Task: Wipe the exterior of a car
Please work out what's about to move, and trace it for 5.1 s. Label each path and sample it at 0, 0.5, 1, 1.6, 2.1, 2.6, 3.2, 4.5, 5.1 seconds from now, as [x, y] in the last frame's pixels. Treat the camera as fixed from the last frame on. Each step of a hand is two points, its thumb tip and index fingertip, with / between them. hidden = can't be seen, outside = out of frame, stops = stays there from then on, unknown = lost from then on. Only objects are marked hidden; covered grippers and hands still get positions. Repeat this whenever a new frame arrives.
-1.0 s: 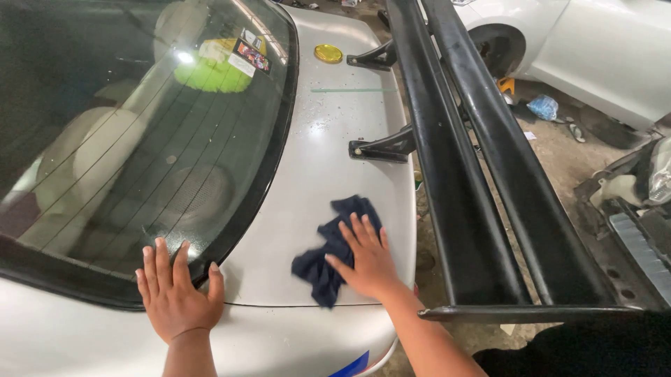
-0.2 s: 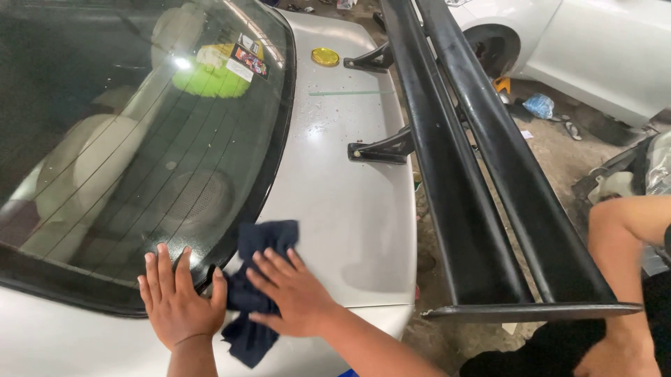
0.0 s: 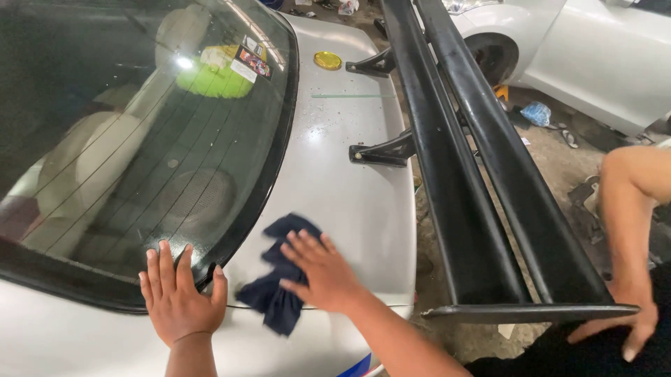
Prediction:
dark blue cloth: [281, 273] [303, 278] [293, 276] [324, 242] [334, 230] [328, 226] [317, 225] [278, 264] [286, 284]
right hand: [285, 279]/[285, 244] [300, 286]/[294, 251] [295, 283]/[289, 249] [315, 251]/[324, 223] [322, 239]/[336, 215] [318, 234]/[330, 209] [306, 233]/[323, 208] [273, 281]/[280, 244] [289, 295]/[301, 260]

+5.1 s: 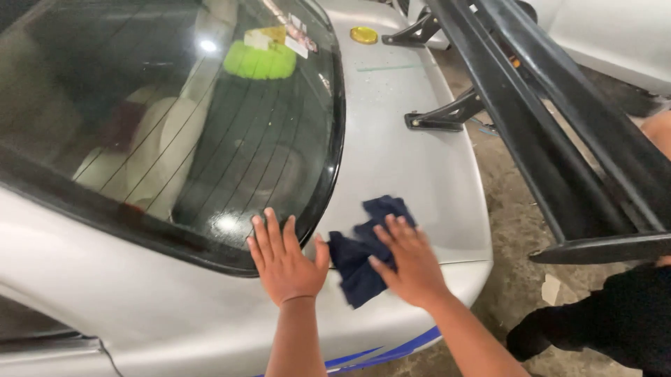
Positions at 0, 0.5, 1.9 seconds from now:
dark blue cloth: [369, 249] [402, 237] [396, 231]
left hand: [315, 236]/[290, 217] [326, 237]/[295, 220] [366, 276]/[338, 241]
right hand: [374, 259]/[380, 226] [389, 258]/[401, 226] [388, 253]/[402, 237]

